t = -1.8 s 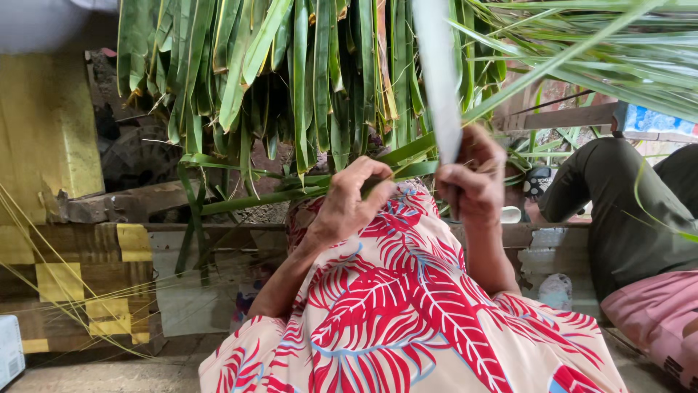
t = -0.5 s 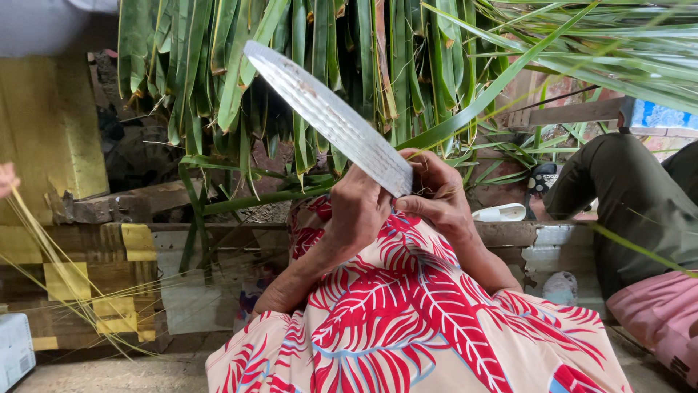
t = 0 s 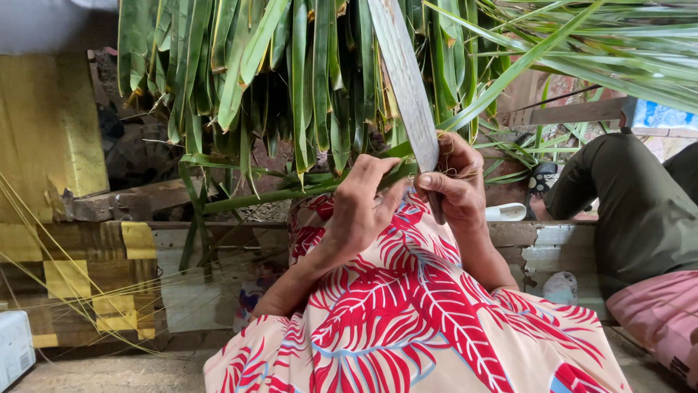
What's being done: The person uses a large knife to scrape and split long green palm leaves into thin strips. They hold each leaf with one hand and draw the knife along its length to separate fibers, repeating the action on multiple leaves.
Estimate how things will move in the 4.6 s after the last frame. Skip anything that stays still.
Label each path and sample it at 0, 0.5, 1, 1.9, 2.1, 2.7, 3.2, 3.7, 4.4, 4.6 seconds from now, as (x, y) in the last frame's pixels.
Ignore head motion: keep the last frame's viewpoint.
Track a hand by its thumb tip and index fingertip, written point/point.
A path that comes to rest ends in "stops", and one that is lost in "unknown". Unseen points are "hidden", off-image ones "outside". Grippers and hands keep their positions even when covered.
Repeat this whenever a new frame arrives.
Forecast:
large knife with dark handle: (408, 93) (354, 115) (365, 100) (429, 87) (398, 91) (426, 87) (404, 92) (401, 93) (391, 96) (381, 96)
thin palm leaf strip with midrib: (406, 168) (450, 133) (437, 138) (411, 159) (431, 138) (413, 159) (419, 151) (407, 159) (427, 137) (424, 140)
left hand: (400, 180)/(399, 163) (397, 169)/(400, 160) (398, 174)/(402, 165) (376, 184)/(374, 171) (401, 166)/(408, 163) (373, 193)/(381, 194) (385, 175)/(396, 174) (374, 189)/(381, 189) (396, 174)/(401, 173) (383, 177)/(391, 178)
right hand: (415, 174)/(422, 140) (390, 197)/(397, 151) (399, 190)/(403, 150) (425, 166)/(433, 133) (408, 181)/(416, 143) (426, 170)/(427, 139) (412, 174)/(415, 145) (414, 175)/(415, 142) (407, 182)/(414, 150) (407, 182)/(411, 152)

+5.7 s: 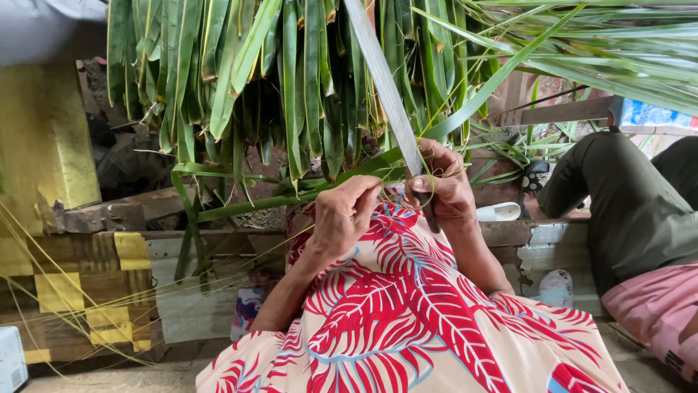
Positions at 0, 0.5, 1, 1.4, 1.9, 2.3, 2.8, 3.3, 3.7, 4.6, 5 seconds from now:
large knife with dark handle: (393, 104) (434, 94) (473, 91) (500, 138) (357, 119) (518, 92) (468, 87) (530, 85) (388, 102) (355, 116) (397, 105)
thin palm leaf strip with midrib: (401, 162) (391, 166) (379, 165) (332, 136) (397, 179) (393, 161) (409, 173) (438, 154) (399, 156) (408, 156) (392, 171)
left hand: (375, 189)/(381, 190) (338, 208)/(345, 206) (304, 212)/(312, 211) (279, 201)/(287, 198) (383, 185)/(388, 187) (341, 193)/(351, 193) (371, 204)/(376, 204) (365, 219)/(375, 209) (379, 196)/(386, 170) (380, 203)/(380, 181) (360, 221)/(362, 200)
right hand: (412, 185)/(410, 151) (432, 161)/(427, 124) (463, 144)/(463, 106) (507, 132)/(514, 92) (410, 191)/(413, 158) (507, 117)/(502, 94) (464, 136)/(466, 119) (518, 103)/(524, 98) (416, 171)/(413, 148) (398, 183)/(388, 164) (419, 165)/(413, 146)

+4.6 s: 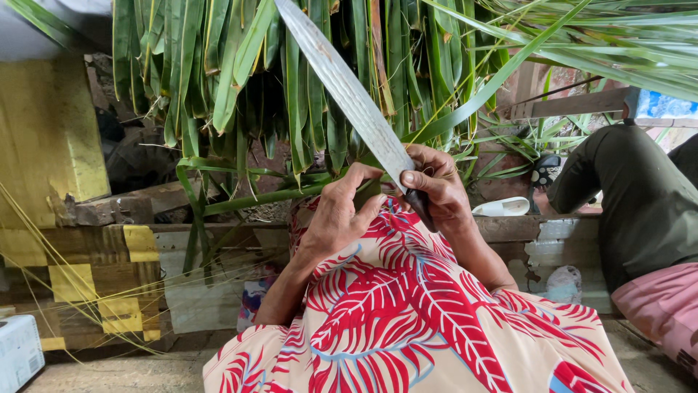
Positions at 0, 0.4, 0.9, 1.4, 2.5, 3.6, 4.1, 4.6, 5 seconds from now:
large knife with dark handle: (358, 107) (401, 95) (420, 91) (335, 147) (422, 90) (400, 94) (433, 87) (361, 105) (344, 121)
thin palm leaf strip with midrib: (412, 147) (396, 163) (395, 165) (408, 153) (389, 167) (389, 161) (382, 167) (402, 160) (394, 162)
left hand: (383, 196)/(383, 174) (362, 214)/(364, 193) (354, 206)/(359, 198) (378, 188)/(380, 192) (338, 212)/(341, 212) (341, 209)/(345, 204) (322, 217)/(326, 215) (377, 176)/(383, 179) (380, 175)/(384, 178)
right hand: (401, 175)/(392, 156) (423, 157)/(417, 138) (433, 148)/(430, 125) (387, 189)/(381, 175) (434, 143)/(435, 128) (421, 149)/(415, 139) (439, 135)/(438, 126) (399, 170)/(394, 150) (394, 175)/(390, 155)

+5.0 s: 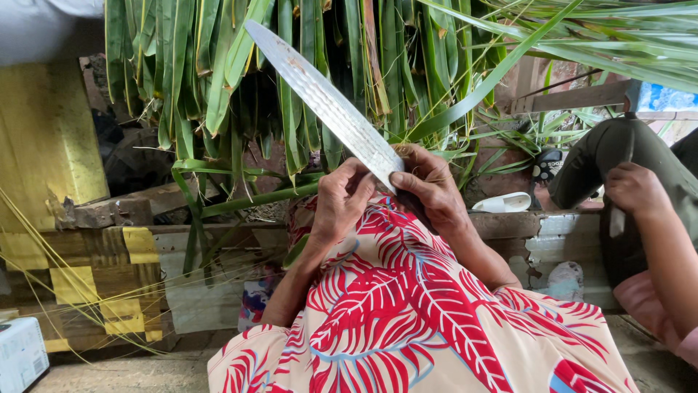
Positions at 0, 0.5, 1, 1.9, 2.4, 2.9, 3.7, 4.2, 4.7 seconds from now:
large knife with dark handle: (341, 120) (441, 84) (347, 127) (373, 103) (407, 94) (364, 117) (406, 97) (367, 107) (377, 104)
left hand: (378, 174)/(382, 177) (354, 191)/(356, 197) (363, 177)/(365, 181) (354, 191)/(358, 195) (332, 207)/(335, 206) (375, 173)/(382, 174) (340, 206)/(345, 202) (372, 183)/(379, 184) (347, 208)/(354, 210)
right hand: (392, 174)/(388, 154) (446, 127)/(448, 115) (386, 182)/(381, 156) (411, 164)/(402, 148) (427, 149)/(420, 128) (405, 172)/(398, 154) (427, 148)/(417, 127) (409, 168)/(401, 149) (414, 160)/(401, 135)

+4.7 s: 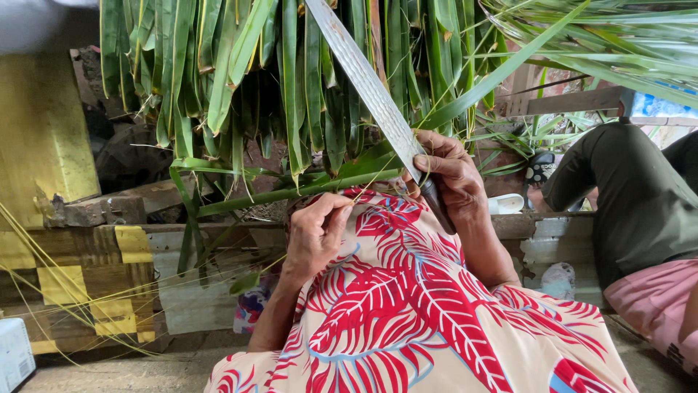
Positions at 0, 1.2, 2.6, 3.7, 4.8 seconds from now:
large knife with dark handle: (378, 104) (377, 105) (374, 107) (423, 96) (450, 96)
left hand: (347, 208)/(354, 210) (370, 189)/(377, 192) (350, 204)/(358, 201) (323, 213)/(330, 211) (321, 218)/(330, 222)
right hand: (415, 161)/(402, 136) (415, 163)/(403, 138) (411, 163)/(402, 145) (438, 149)/(427, 125) (452, 141)/(437, 106)

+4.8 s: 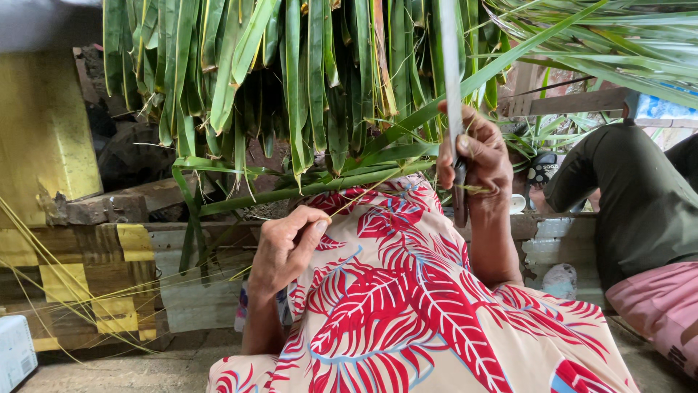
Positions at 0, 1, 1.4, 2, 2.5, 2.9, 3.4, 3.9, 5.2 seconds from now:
large knife with dark handle: (454, 96) (415, 95) (396, 98) (372, 109) (407, 102) (423, 98) (365, 122) (395, 99) (437, 102)
thin palm leaf strip with midrib: (387, 178) (405, 187) (418, 177) (385, 199) (373, 215) (385, 208) (392, 213) (403, 187) (406, 172)
left hand: (323, 218)/(333, 222) (369, 198)/(383, 185) (433, 181)/(426, 164) (407, 159)/(408, 167) (401, 179)/(408, 189) (399, 178)/(408, 182) (396, 176)/(399, 188) (391, 186)/(399, 186) (386, 188)/(396, 190)
right hand: (456, 142)/(441, 106) (434, 160)/(428, 126) (430, 159)/(430, 130) (420, 179)/(411, 150) (436, 178)/(423, 147) (443, 170)/(429, 133) (411, 180)/(402, 162) (431, 169)/(427, 149) (448, 155)/(432, 122)

